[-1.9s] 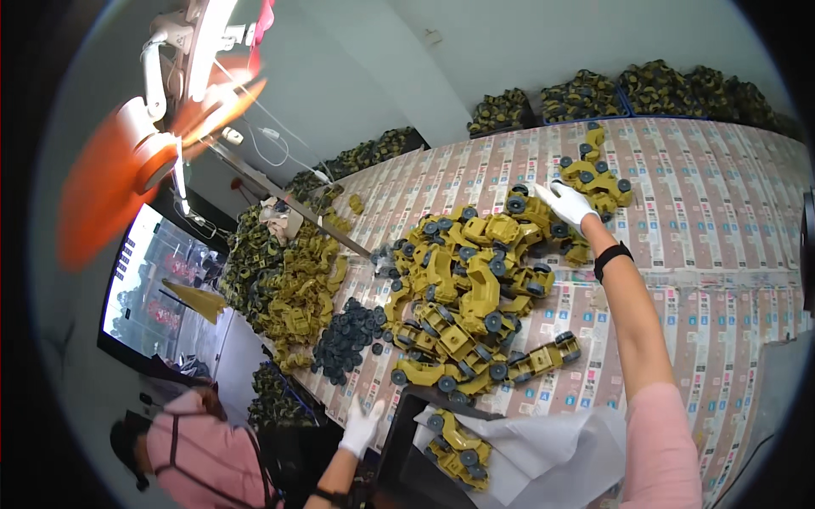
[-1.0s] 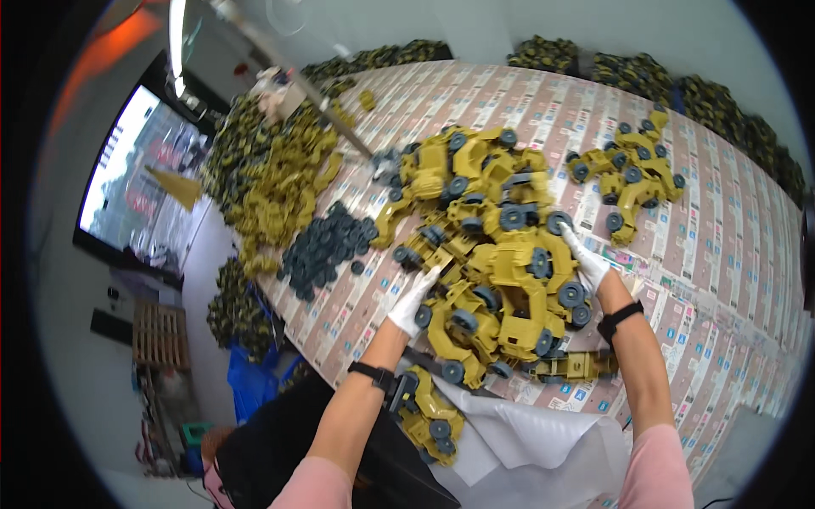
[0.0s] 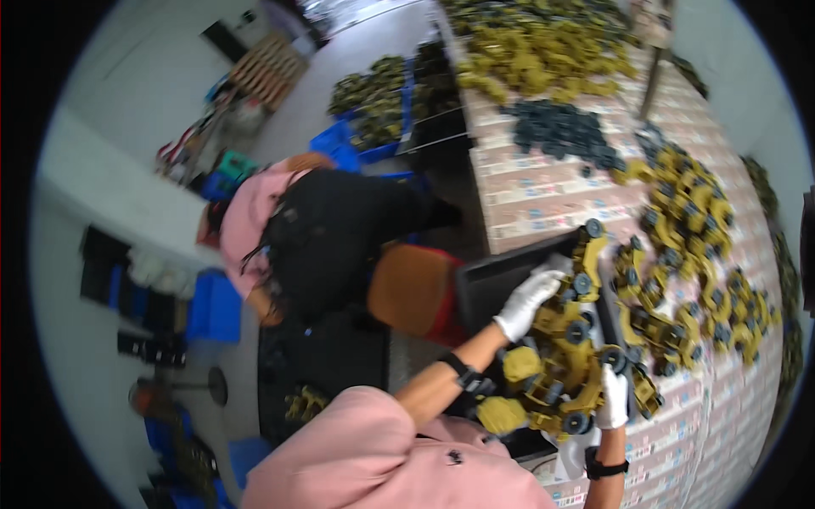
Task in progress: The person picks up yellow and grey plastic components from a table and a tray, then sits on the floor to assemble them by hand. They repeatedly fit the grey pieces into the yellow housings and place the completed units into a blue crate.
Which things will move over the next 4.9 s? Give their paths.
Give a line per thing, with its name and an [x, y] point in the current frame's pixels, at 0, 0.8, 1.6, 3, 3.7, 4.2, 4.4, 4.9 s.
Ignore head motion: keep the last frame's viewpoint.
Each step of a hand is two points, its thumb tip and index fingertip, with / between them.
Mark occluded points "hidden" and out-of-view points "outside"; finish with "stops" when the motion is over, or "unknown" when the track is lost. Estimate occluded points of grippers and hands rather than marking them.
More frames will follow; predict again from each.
large bunch of yellow toy trucks: [560, 363] [538, 349] [556, 335] [538, 355] hidden hidden hidden hidden
small bunch of yellow toy trucks: hidden [655, 326] [655, 326] [653, 282] [571, 320] [564, 349] stops
yellow toy truck body: hidden hidden hidden hidden [675, 383] [682, 372] [672, 373] [630, 390]
yellow toy truck body: hidden hidden hidden [638, 330] [638, 330] [638, 330] [627, 327] [612, 329]
left hand: [553, 286]/[561, 277] [471, 360]/[475, 350] [503, 366]/[514, 348] [651, 288]/[644, 279] [558, 357]/[599, 325] [600, 290]/[613, 286] [613, 310]/[629, 304] [599, 327]/[611, 314]
right hand: [603, 368]/[600, 361] [553, 379]/[584, 350] [539, 407]/[571, 392] [677, 310]/[670, 302] [593, 393]/[626, 360] [664, 390]/[685, 379] [665, 390]/[674, 385] [617, 403]/[637, 394]

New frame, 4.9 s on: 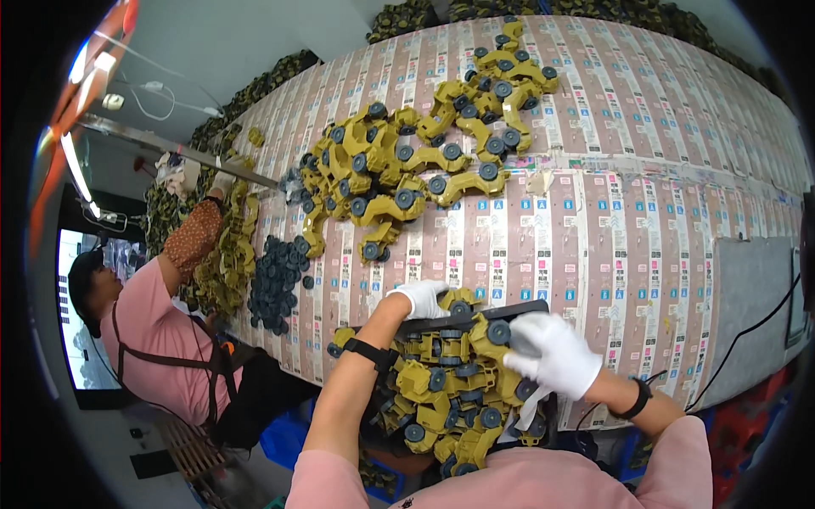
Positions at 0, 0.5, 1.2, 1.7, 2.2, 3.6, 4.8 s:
yellow toy truck body: [456, 303] [375, 262] [387, 279] [397, 267] [448, 267] hidden hidden
bunch of yellow toy trucks: [452, 185] [437, 172] [456, 220] [469, 209] [469, 253] [426, 404] [449, 397]
yellow toy truck body: hidden hidden hidden hidden hidden [473, 474] [514, 458]
left hand: [449, 318]/[447, 289] [360, 261]/[371, 244] [388, 279]/[393, 273] [392, 255]/[396, 249] [438, 238]/[449, 234] [370, 367]/[341, 342] [426, 453]/[427, 437]
right hand: [511, 358]/[517, 321] [463, 207]/[435, 158] [474, 258]/[467, 229] [483, 233]/[474, 181] [467, 227]/[455, 208] [477, 459]/[468, 432] [519, 458]/[511, 445]

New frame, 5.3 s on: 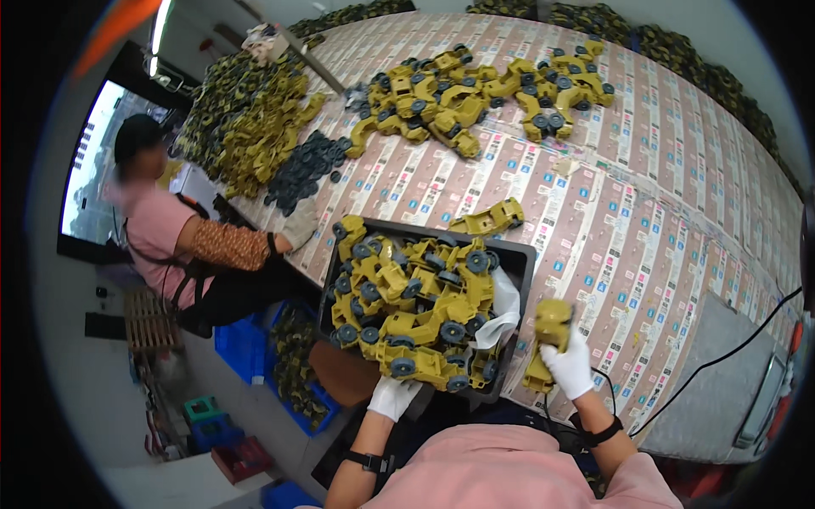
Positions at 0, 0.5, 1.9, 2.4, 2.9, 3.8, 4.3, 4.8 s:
black plastic tray: [427, 309] [426, 300] [441, 361] [445, 349] [441, 341] [444, 360] [458, 333] [440, 349]
yellow toy truck body: [549, 341] [491, 342] [539, 389] [539, 389] [553, 394] hidden hidden hidden
yellow toy truck body: [488, 219] [488, 219] [396, 285] [408, 291] [408, 291] [408, 291] hidden hidden
yellow toy truck body: hidden hidden hidden hidden hidden [540, 111] [580, 130] [514, 287]
yellow toy truck body: hidden hidden hidden hidden hidden [560, 94] [592, 112] [513, 246]
left hand: [405, 363]/[410, 354] [412, 346]/[430, 336] [415, 408]/[432, 398] [419, 407]/[432, 395] [428, 404]/[437, 388] [412, 406]/[428, 397] [444, 406]/[450, 395] [439, 425]/[436, 407]
right hand: [543, 345]/[550, 322] [500, 347]/[525, 315] [411, 308]/[407, 252] [556, 320]/[547, 309] [582, 396]/[567, 371] [526, 113]/[553, 94] [579, 157]/[590, 136] [537, 316]/[517, 278]

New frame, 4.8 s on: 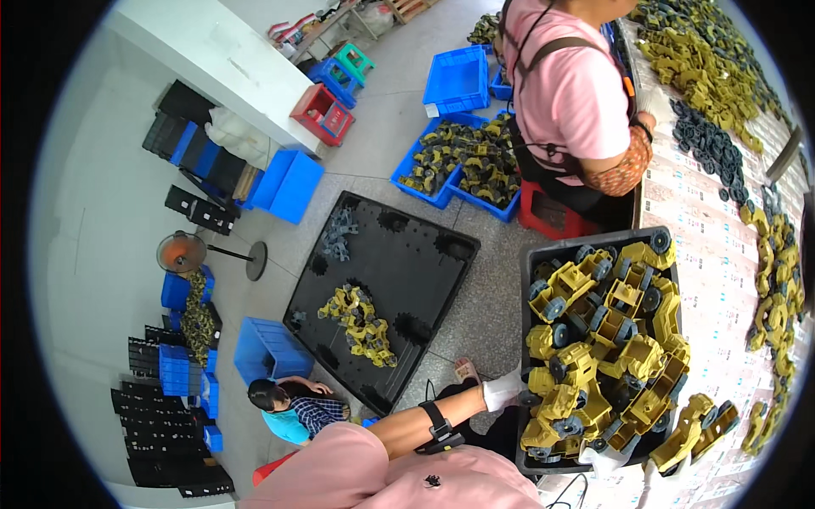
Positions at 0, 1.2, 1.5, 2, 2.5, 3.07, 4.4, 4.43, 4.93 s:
black plastic tray: [601, 350] [322, 263] [306, 270] [302, 253] [307, 248] [284, 214] [272, 165] [273, 165] [294, 168]
yellow toy truck body: [683, 433] [433, 192] [447, 132] [448, 90] [404, 78] [370, 61] [269, 121] [267, 124] [264, 178]
yellow toy truck body: [713, 429] [466, 156] [471, 114] [466, 77] [417, 69] [381, 55] [269, 123] [267, 127] [265, 185]
left hand: [541, 388]/[553, 374] [312, 314]/[323, 301] [300, 313]/[309, 303] [306, 291]/[313, 284] [313, 275]/[320, 268] [285, 227]/[290, 224] [294, 155]/[296, 157] [296, 155]/[298, 157] [321, 133]/[320, 140]
right hand: [663, 459]/[687, 431] [426, 231]/[436, 192] [448, 156]/[450, 134] [455, 106]/[453, 91] [408, 85]/[411, 78] [370, 67]/[375, 64] [275, 113]/[271, 120] [272, 116]/[269, 124] [267, 165]/[265, 176]

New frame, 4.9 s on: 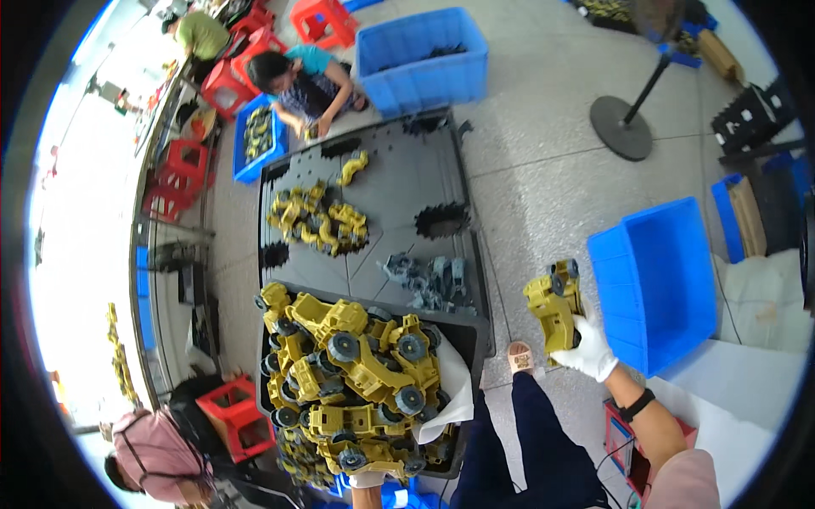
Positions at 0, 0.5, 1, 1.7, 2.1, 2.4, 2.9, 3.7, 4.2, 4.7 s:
black plastic tray: [367, 382] [361, 396] [327, 352] [329, 316] [343, 309] stops
yellow toy truck body: [551, 316] [480, 305] [423, 303] [429, 382] [428, 379] [399, 373] [409, 368] [410, 365] [405, 371] [425, 353]
yellow toy truck body: [568, 293] [479, 283] [413, 292] [410, 357] [407, 359] [394, 350] [397, 363] stops
grey plastic piece: hidden hidden hidden hidden hidden hidden [467, 329] [488, 320] [463, 339] [441, 335]
left hand: [340, 443]/[357, 434] [343, 447]/[358, 437] [322, 390]/[327, 380] [355, 336]/[356, 328] [373, 347]/[375, 341] [374, 361]/[364, 353] [405, 366]/[403, 370] [407, 354]/[399, 363] [409, 366]/[403, 366] [445, 362]/[435, 362]
right hand: [552, 356]/[558, 320] [493, 338]/[491, 303] [437, 333]/[433, 302] [457, 389]/[445, 369] [453, 381]/[439, 365] [424, 382]/[412, 361] [447, 310]/[445, 302] [482, 315]/[484, 311] [461, 345]/[455, 341] [435, 358]/[425, 339]

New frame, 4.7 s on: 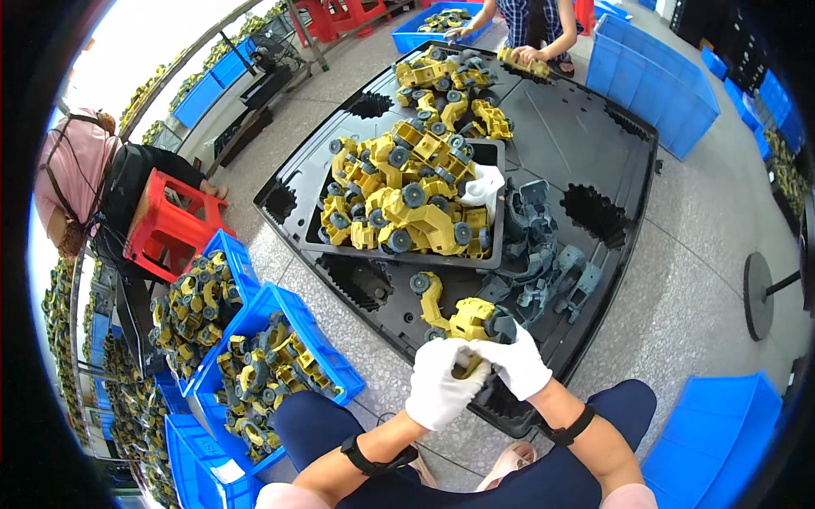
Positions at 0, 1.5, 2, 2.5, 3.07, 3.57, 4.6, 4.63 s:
yellow toy truck body: [466, 331] [398, 299] [447, 338] [451, 354] stops
grey plastic piece: [502, 327] [514, 329] [483, 360] [489, 365] [480, 377] [475, 375] [464, 370] [464, 368]
left hand: [480, 363]/[468, 353] [388, 317]/[379, 266] [446, 372]/[457, 309] [448, 378]/[465, 321] [438, 387]/[458, 333] [438, 391]/[456, 333] [435, 328]/[455, 322] [431, 324]/[454, 320]
right hand: [473, 347]/[478, 315] [478, 347]/[508, 309] [457, 374]/[495, 319] [462, 390]/[490, 328] [454, 403]/[482, 338] [452, 401]/[476, 336] [441, 385]/[470, 318] [441, 385]/[470, 316]

